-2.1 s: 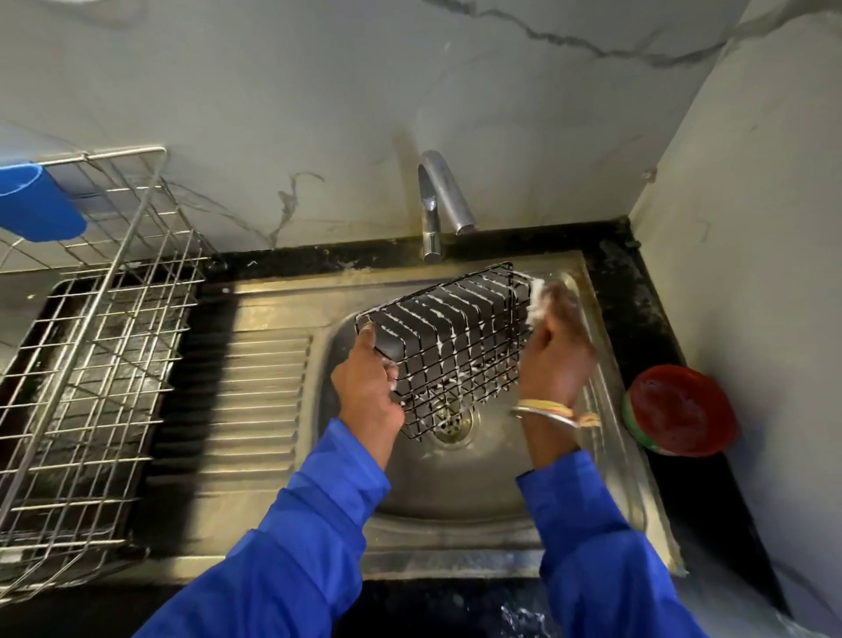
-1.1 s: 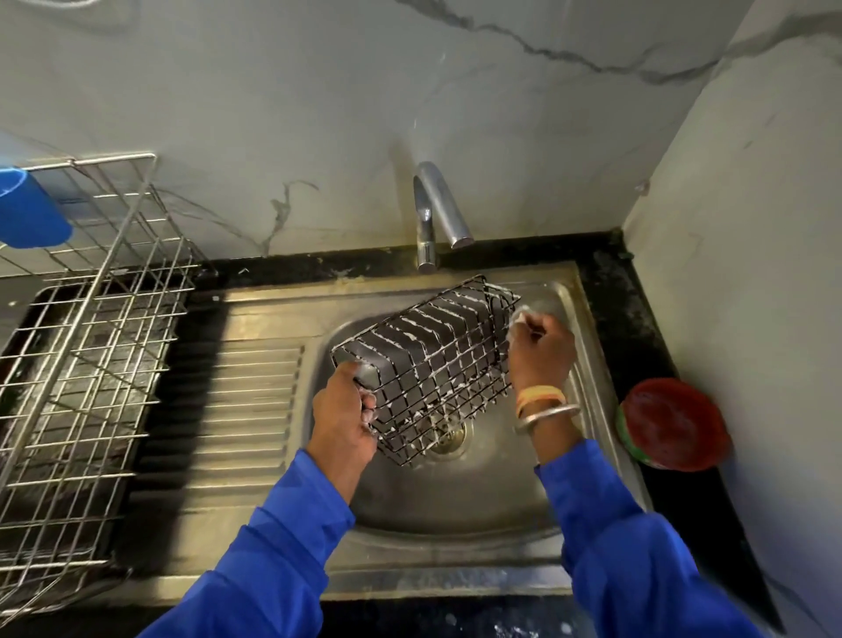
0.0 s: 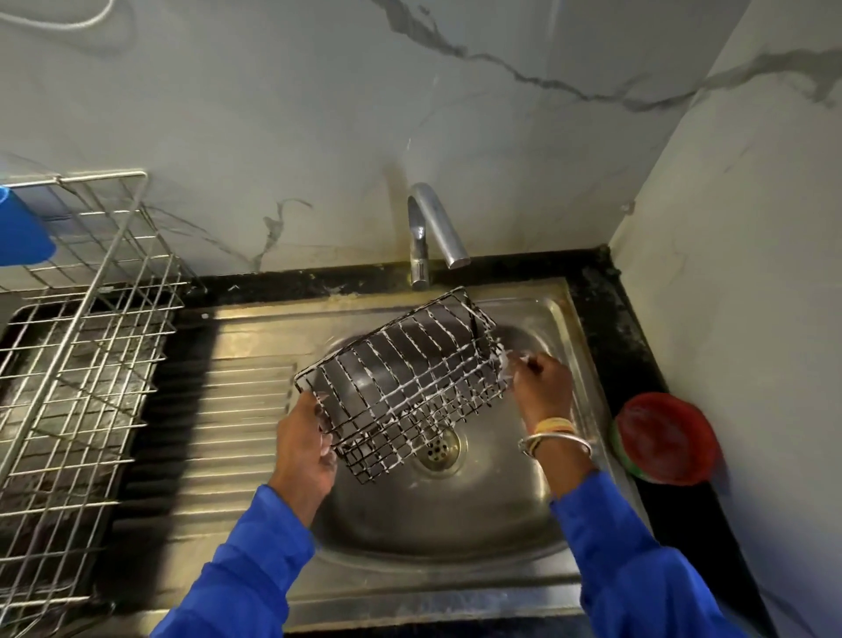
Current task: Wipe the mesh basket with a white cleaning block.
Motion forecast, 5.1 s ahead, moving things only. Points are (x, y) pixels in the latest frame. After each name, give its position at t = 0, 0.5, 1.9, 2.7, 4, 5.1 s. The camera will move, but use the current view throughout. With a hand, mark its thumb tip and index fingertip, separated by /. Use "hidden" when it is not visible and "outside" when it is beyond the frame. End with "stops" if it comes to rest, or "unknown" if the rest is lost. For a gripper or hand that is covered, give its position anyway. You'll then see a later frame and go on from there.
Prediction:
black wire mesh basket: (404, 384) (409, 393) (418, 375) (420, 374) (415, 381) (419, 375)
white cleaning block: (510, 362) (496, 317) (422, 370) (447, 375) (440, 361) (430, 435)
left hand: (326, 395)/(334, 398) (327, 384)/(332, 398) (372, 385)/(372, 392) (371, 387)/(376, 394) (366, 386)/(372, 395) (367, 387)/(370, 399)
right hand: (508, 351)/(504, 357) (500, 320)/(488, 320) (419, 389)/(410, 367) (456, 382)/(455, 369) (436, 372)/(427, 356) (432, 432)/(435, 426)

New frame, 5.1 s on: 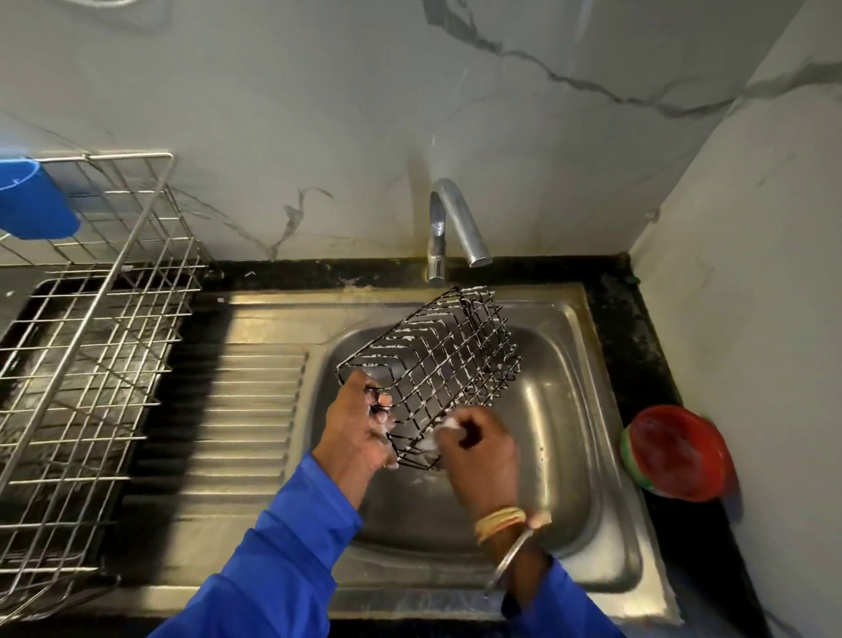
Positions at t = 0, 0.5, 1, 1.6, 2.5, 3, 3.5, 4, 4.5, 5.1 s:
black wire mesh basket: (432, 372) (424, 379) (435, 375) (436, 381) (451, 368) (455, 366) (453, 394) (457, 397) (452, 400) (459, 406)
white cleaning block: (439, 433) (461, 414) (464, 414) (482, 413) (418, 402) (417, 410) (452, 366) (434, 361) (431, 377) (416, 388)
left hand: (379, 380)/(381, 393) (377, 384)/(375, 394) (380, 387)/(378, 392) (382, 394)/(377, 400) (391, 387)/(387, 397) (395, 384)/(389, 398) (408, 401)/(404, 408) (410, 399)/(406, 415) (401, 402)/(403, 422) (399, 403)/(402, 426)
right hand: (442, 430)/(445, 424) (470, 403)/(470, 401) (471, 399)/(467, 396) (487, 404)/(485, 400) (415, 397)/(415, 395) (422, 409)/(421, 409) (464, 356)/(460, 350) (435, 364)/(430, 348) (427, 384)/(419, 365) (418, 393)/(406, 379)

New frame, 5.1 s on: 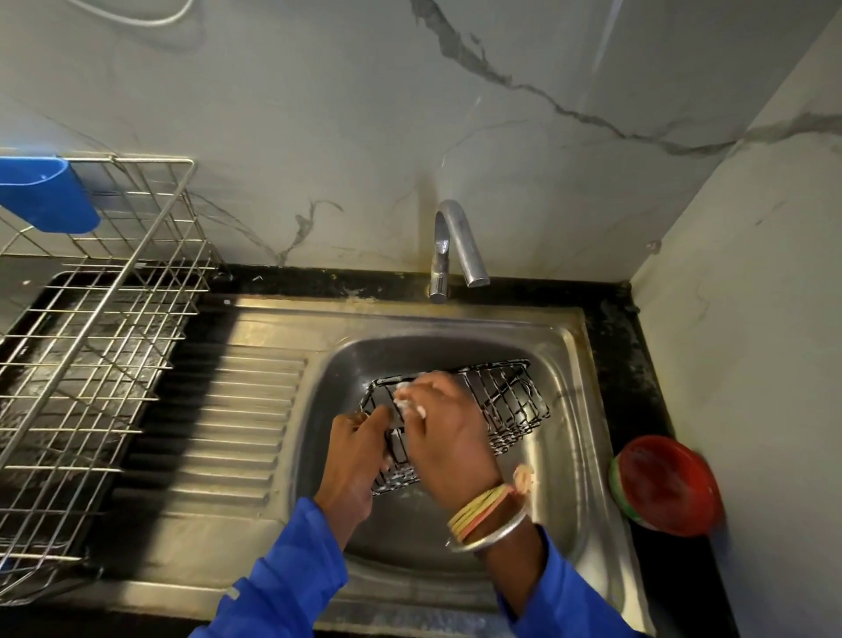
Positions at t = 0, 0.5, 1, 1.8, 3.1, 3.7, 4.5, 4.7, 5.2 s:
black wire mesh basket: (450, 422) (445, 419) (424, 409) (430, 423) (383, 415) (382, 409) (412, 430) (408, 427) (431, 429)
white cleaning block: (408, 401) (458, 403) (478, 380) (435, 479) (467, 416) (486, 421) (493, 409) (485, 414) (500, 395)
left hand: (391, 415)/(392, 439) (388, 412)/(387, 436) (380, 409)/(356, 448) (400, 435)/(382, 467) (326, 417)/(308, 457) (312, 410)/(288, 446) (346, 417)/(324, 454) (339, 415)/(316, 450) (367, 425)/(342, 456)
right hand: (409, 407)/(399, 392) (449, 405)/(444, 391) (479, 376)/(476, 361) (403, 451)/(411, 481) (465, 399)/(466, 425) (487, 409)/(477, 420) (487, 418)/(501, 406) (498, 439)/(505, 436) (508, 383)/(503, 383)

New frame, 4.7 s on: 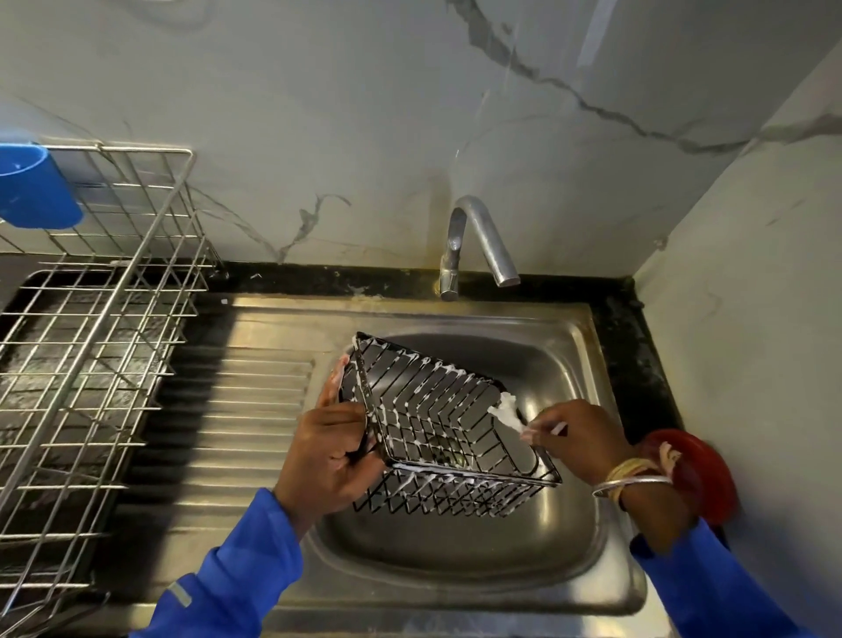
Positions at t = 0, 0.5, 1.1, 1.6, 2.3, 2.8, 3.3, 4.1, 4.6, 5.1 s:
black wire mesh basket: (441, 431) (464, 433) (448, 428) (462, 435) (449, 454) (473, 465) (485, 463) (494, 461) (474, 456) (468, 472)
white cleaning block: (507, 413) (519, 393) (528, 437) (527, 419) (525, 403) (507, 388) (448, 395) (403, 402) (464, 376) (390, 406)
left hand: (370, 422)/(346, 459) (398, 431)/(374, 463) (381, 424)/(361, 461) (406, 447)/(429, 440) (366, 423)/(373, 381) (396, 429)/(404, 389) (398, 435)/(408, 395) (415, 438)/(417, 405) (403, 444)/(402, 389) (404, 448)/(403, 389)
right hand: (521, 438)/(527, 435) (527, 381)/(521, 381) (524, 428)/(521, 421) (533, 410)/(526, 404) (525, 409)/(520, 387) (514, 396)/(501, 389) (453, 394)/(458, 396) (406, 398)/(411, 394) (466, 374)/(467, 369) (409, 412)/(396, 393)

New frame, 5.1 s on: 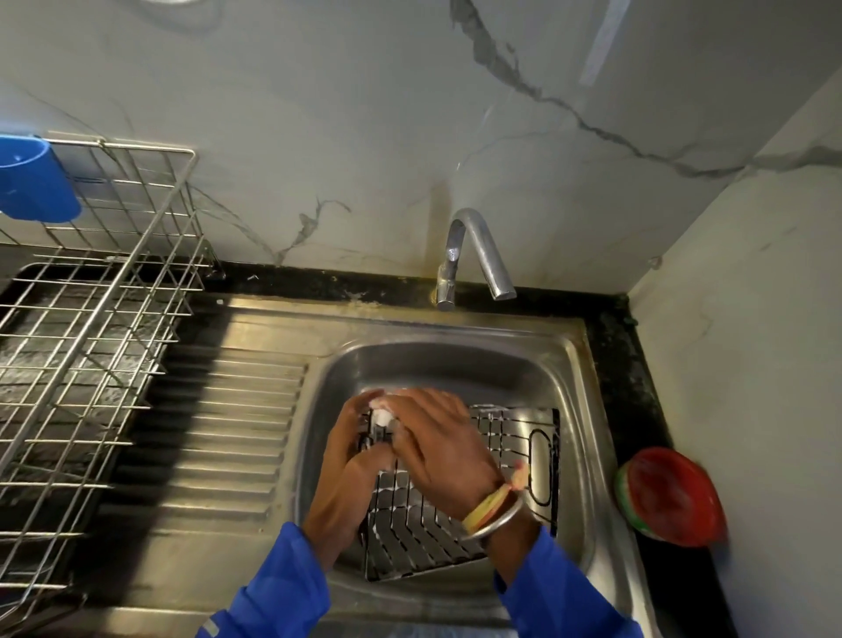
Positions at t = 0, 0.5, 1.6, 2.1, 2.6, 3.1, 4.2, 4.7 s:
black wire mesh basket: (458, 484) (471, 477) (442, 454) (414, 420) (410, 411) (439, 423) (452, 415) (422, 389)
white cleaning block: (382, 414) (393, 400) (536, 393) (523, 402) (521, 401) (541, 381) hidden (487, 400)
left hand: (394, 457)/(396, 398) (406, 442)/(403, 384) (371, 432)/(372, 365) (342, 425)/(333, 359) (353, 430)/(334, 366) (377, 408)/(373, 388) (422, 427)/(405, 410) (392, 411)/(361, 392)
right hand: (401, 422)/(389, 401) (403, 405)/(396, 387) (552, 368)/(532, 372) (522, 406)/(514, 401) (519, 407)/(513, 397) (538, 375)/(526, 376) (531, 350)/(514, 352) (473, 396)/(472, 390)

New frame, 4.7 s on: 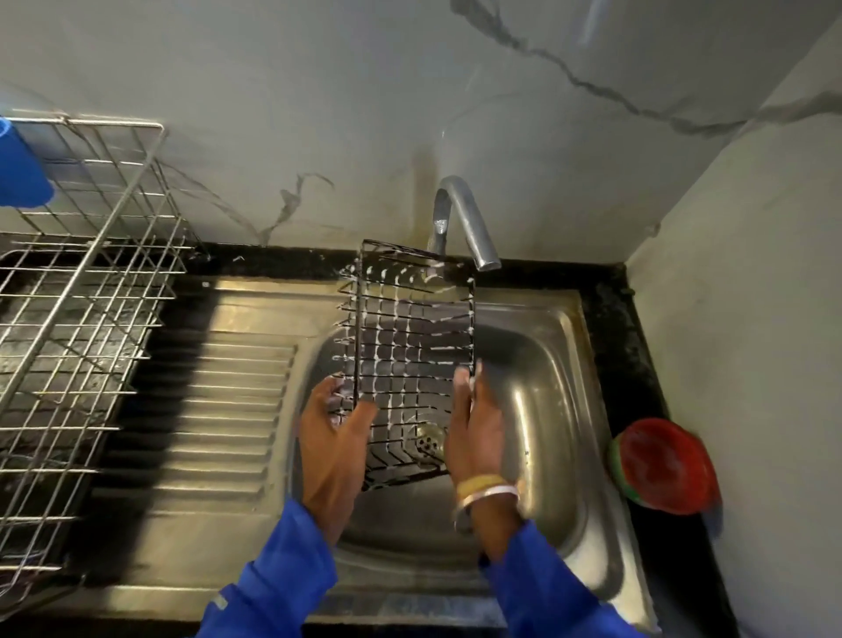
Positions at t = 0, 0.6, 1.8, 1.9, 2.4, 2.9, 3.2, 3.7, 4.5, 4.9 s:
black wire mesh basket: (408, 366) (393, 345) (429, 398) (421, 382) (425, 391) (418, 404) (406, 394) (398, 403) (439, 429) (433, 435)
white cleaning block: (475, 375) (492, 407) (537, 354) (520, 374) (525, 369) (473, 396) (478, 388) (487, 376) (510, 444) (488, 479)
left hand: (376, 389)/(345, 370) (368, 381)/(326, 360) (369, 404)/(358, 381) (357, 395)/(349, 377) (371, 406)/(347, 369) (377, 413)/(347, 370) (359, 406)/(335, 374) (354, 423)/(345, 410) (375, 434)/(380, 435) (360, 443)/(358, 443)
right hand: (460, 372)/(460, 365) (480, 399)/(471, 391) (524, 352)/(535, 332) (509, 376)/(506, 371) (513, 367)/(508, 370) (481, 412)/(464, 395) (475, 429)/(451, 419) (487, 363)/(480, 371) (513, 453)/(520, 437) (504, 478)/(499, 475)

